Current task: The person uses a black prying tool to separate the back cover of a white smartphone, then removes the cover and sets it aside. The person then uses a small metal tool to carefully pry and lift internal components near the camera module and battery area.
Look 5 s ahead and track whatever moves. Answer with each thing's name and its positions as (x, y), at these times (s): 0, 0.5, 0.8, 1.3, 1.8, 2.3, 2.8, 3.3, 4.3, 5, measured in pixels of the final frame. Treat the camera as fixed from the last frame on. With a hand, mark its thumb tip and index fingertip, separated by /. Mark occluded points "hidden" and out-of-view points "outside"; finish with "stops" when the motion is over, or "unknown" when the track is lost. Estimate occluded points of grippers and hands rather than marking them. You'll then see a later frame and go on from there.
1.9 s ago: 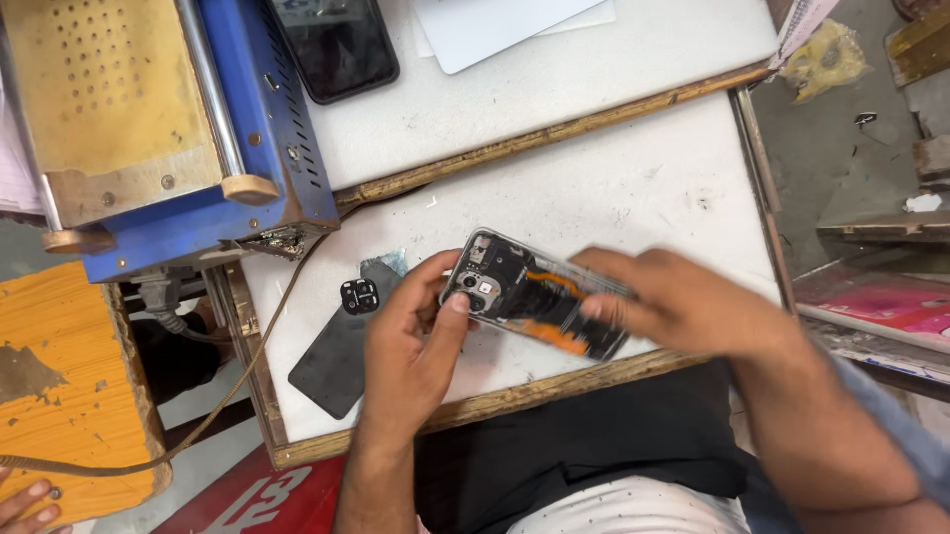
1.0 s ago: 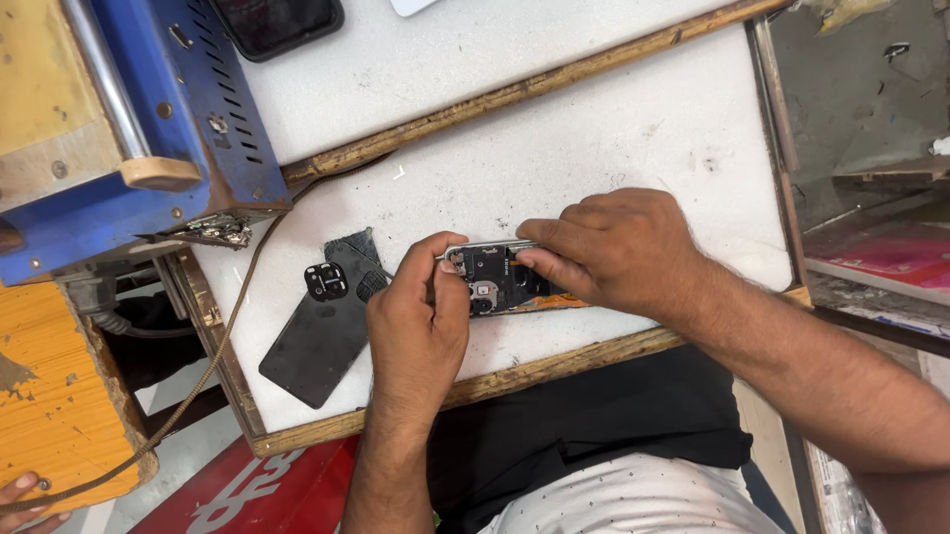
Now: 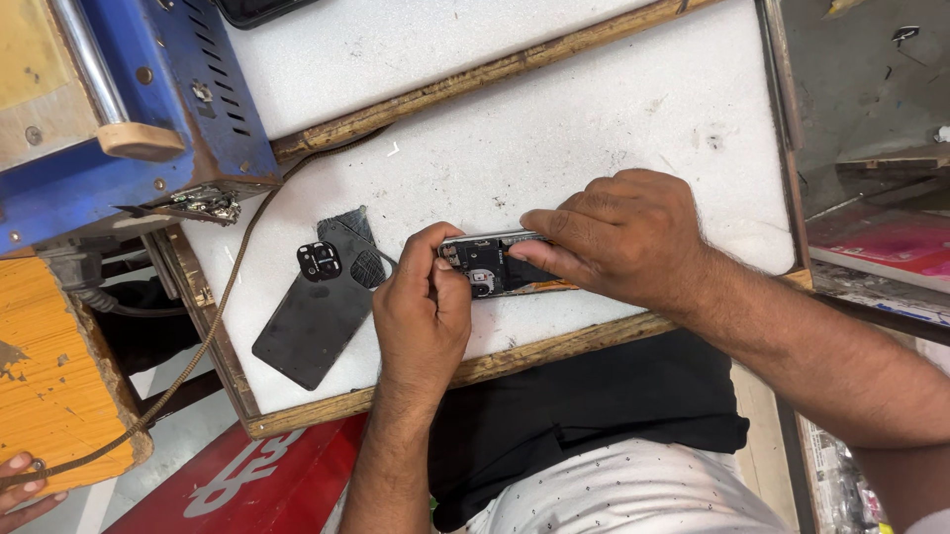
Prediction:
opened smartphone with orange ribbon cables: (543, 263) (543, 267) (550, 267) (530, 182) (564, 179) (565, 183) (563, 183) (563, 183) (585, 150) (594, 245)
left hand: (442, 263)/(455, 235) (441, 268)/(454, 240) (446, 271)/(460, 239) (438, 257)/(426, 206) (480, 249)/(499, 223) (485, 260)/(504, 221) (482, 266)/(499, 217) (483, 262)/(499, 214) (475, 252)/(482, 213) (473, 234)/(482, 222)
right hand: (519, 256)/(538, 227) (515, 261)/(536, 230) (523, 259)/(542, 229) (621, 177)/(583, 127) (564, 199)/(554, 192) (567, 205)/(560, 199) (567, 206)/(560, 196) (567, 203)/(561, 191) (609, 162)/(586, 139) (591, 254)/(564, 228)

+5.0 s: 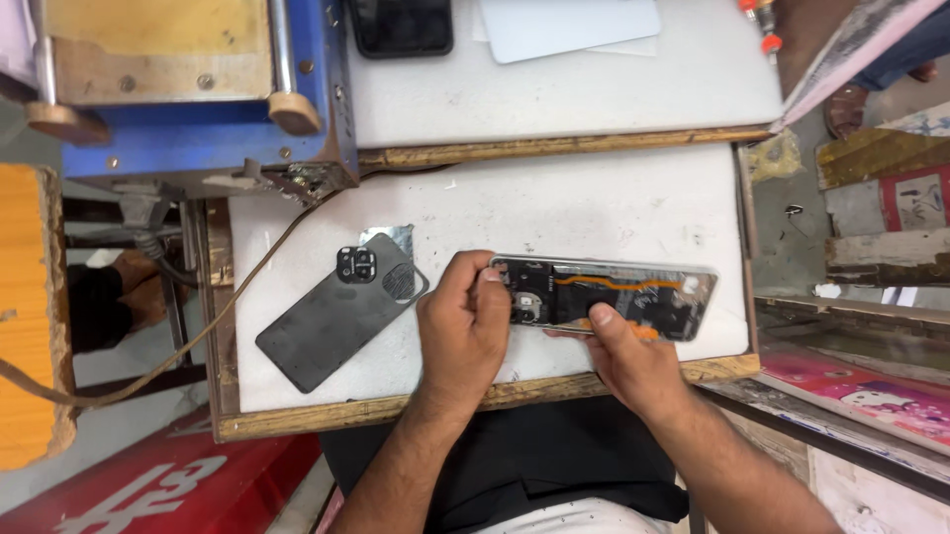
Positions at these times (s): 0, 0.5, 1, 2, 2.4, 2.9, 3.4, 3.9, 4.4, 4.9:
opened smartphone with orange ribbon cables: (601, 298) (598, 301) (595, 299) (607, 285) (613, 286) (621, 283) (623, 284) (617, 287) (625, 286) (615, 294)
left hand: (498, 271)/(505, 262) (488, 275)/(503, 277) (489, 279)/(499, 275) (454, 322)/(450, 292) (517, 297)/(517, 273) (522, 287)/(526, 264) (526, 312)/(522, 264) (519, 306)/(534, 281) (500, 308)/(510, 291) (514, 303)/(522, 291)
right hand: (599, 305)/(572, 281) (599, 311)/(591, 316) (594, 310)/(585, 284) (620, 293)/(601, 253) (617, 300)/(606, 257) (626, 296)/(612, 251) (635, 292)/(611, 250) (623, 298)/(609, 258) (631, 301)/(618, 258) (616, 312)/(610, 276)

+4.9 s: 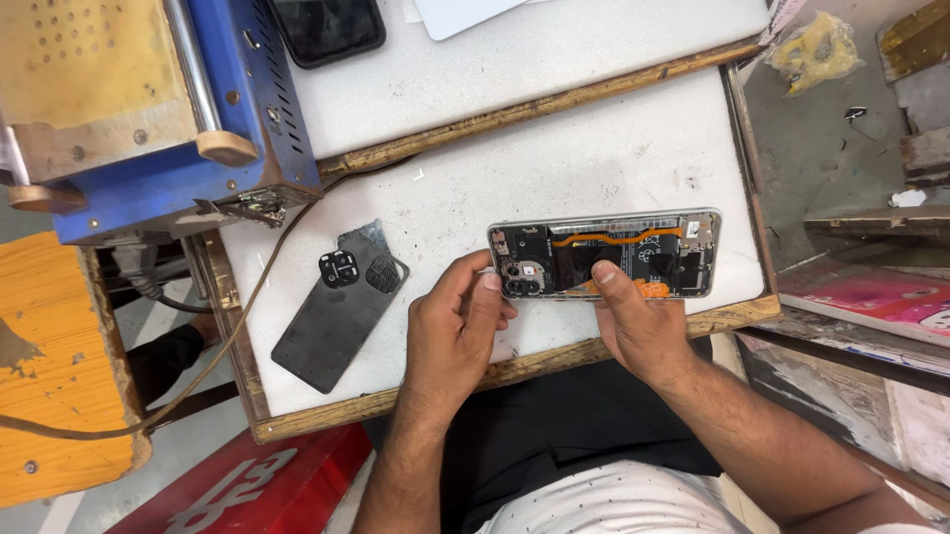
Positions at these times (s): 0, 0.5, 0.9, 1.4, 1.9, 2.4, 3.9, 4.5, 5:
opened smartphone with orange ribbon cables: (603, 255) (596, 259) (616, 231) (599, 252) (599, 251) (602, 247) (612, 254) (521, 252) (523, 255)
left hand: (500, 279)/(509, 265) (483, 271)/(478, 278) (525, 324)/(532, 313) (495, 273)/(495, 266) (496, 274)/(504, 268) (499, 278)/(509, 270) (506, 278)/(512, 267) (463, 249)/(468, 228) (230, 205)/(207, 193)
right hand: (607, 273)/(599, 238) (587, 264)/(584, 277) (614, 240)/(604, 199) (592, 263)/(582, 239) (598, 263)/(590, 233) (603, 261)/(598, 227) (606, 266)/(598, 235) (605, 276)/(567, 241) (561, 256)/(551, 226)

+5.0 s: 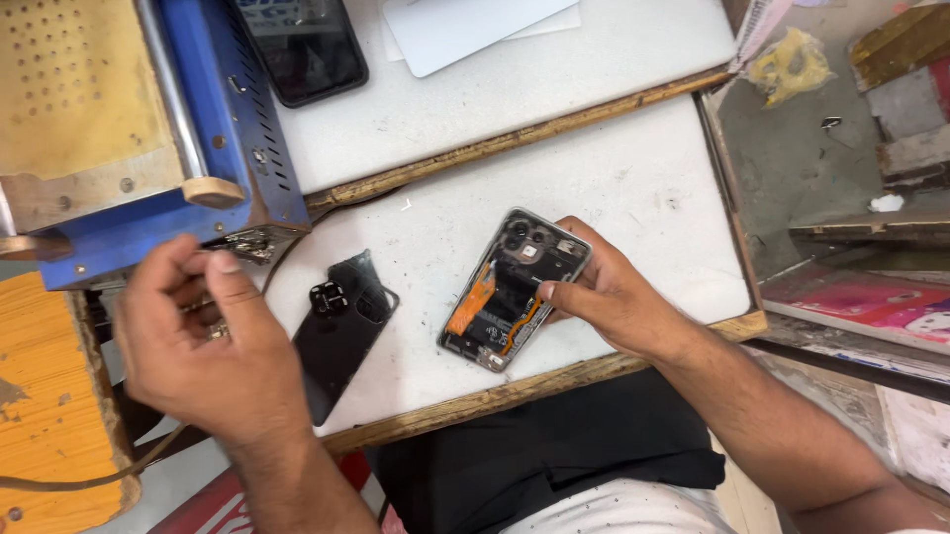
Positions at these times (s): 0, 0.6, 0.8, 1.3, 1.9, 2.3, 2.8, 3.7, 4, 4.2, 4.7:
opened smartphone with orange ribbon cables: (514, 289) (522, 285) (524, 287) (529, 298) (514, 308) (513, 308) (517, 303) (516, 307) stops
left hand: (223, 260)/(200, 250) (204, 258)/(195, 248) (281, 280)/(287, 274) (500, 275)/(502, 260) (487, 281)/(485, 263) (569, 269)/(559, 254) (577, 276)/(568, 259) stops
right hand: (550, 290)/(540, 260) (569, 266)/(538, 241) (573, 282)/(546, 236) (584, 297)/(557, 251) (572, 316)/(554, 263) (573, 319)/(544, 262) (573, 308)/(545, 261) stops

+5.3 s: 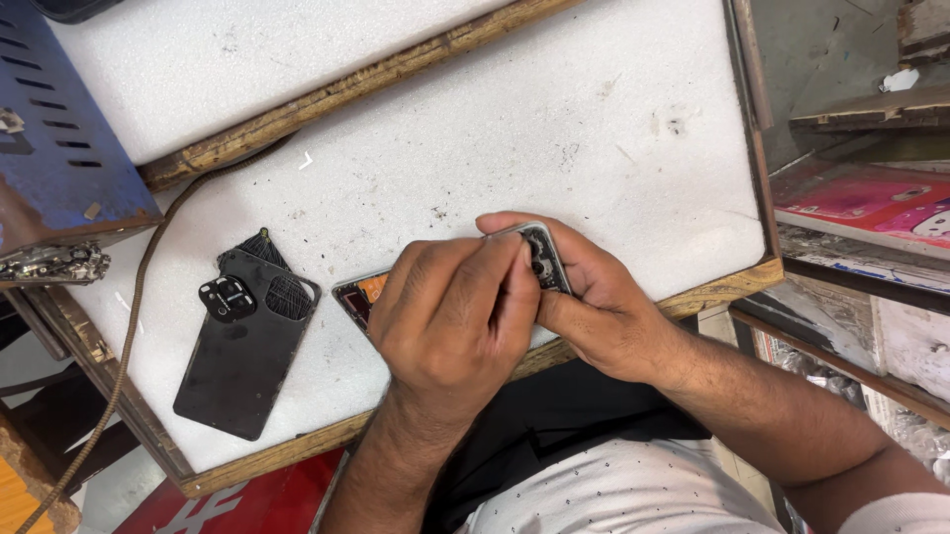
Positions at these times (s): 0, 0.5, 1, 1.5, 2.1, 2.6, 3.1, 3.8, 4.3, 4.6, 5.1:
small thin metal tool: hidden hidden hidden hidden hidden (516, 244) (486, 271) (448, 304) (451, 292) (452, 292) (454, 284)
left hand: (524, 245)/(511, 234) (529, 250)/(516, 239) (526, 250)/(509, 239) (524, 248)/(512, 241) (533, 254)/(518, 247) (517, 249)/(504, 242) (528, 251)/(516, 244) (439, 314)/(428, 301) (446, 300)/(433, 292) stops
right hand: (530, 287)/(492, 224) (527, 288)/(492, 226) (530, 289)/(492, 226) (527, 290)/(492, 225) (532, 292)/(491, 230) (529, 294)/(493, 228) (531, 290)/(494, 227) (586, 216)/(563, 184) (573, 213)/(573, 207) (558, 210)/(573, 207) (589, 155)/(601, 125)

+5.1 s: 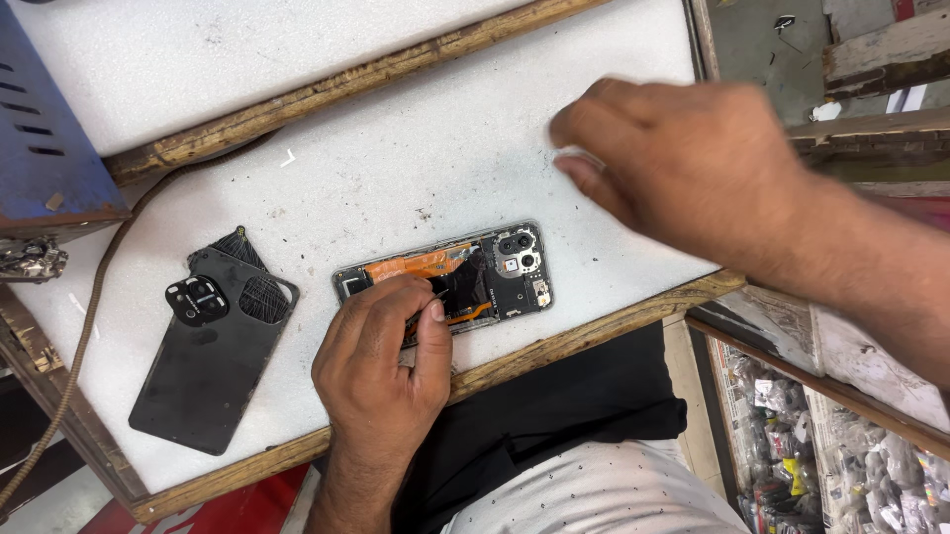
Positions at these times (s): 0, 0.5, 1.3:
right hand: (569, 169)/(580, 141) (516, 232)/(522, 211) (504, 239)/(507, 215)

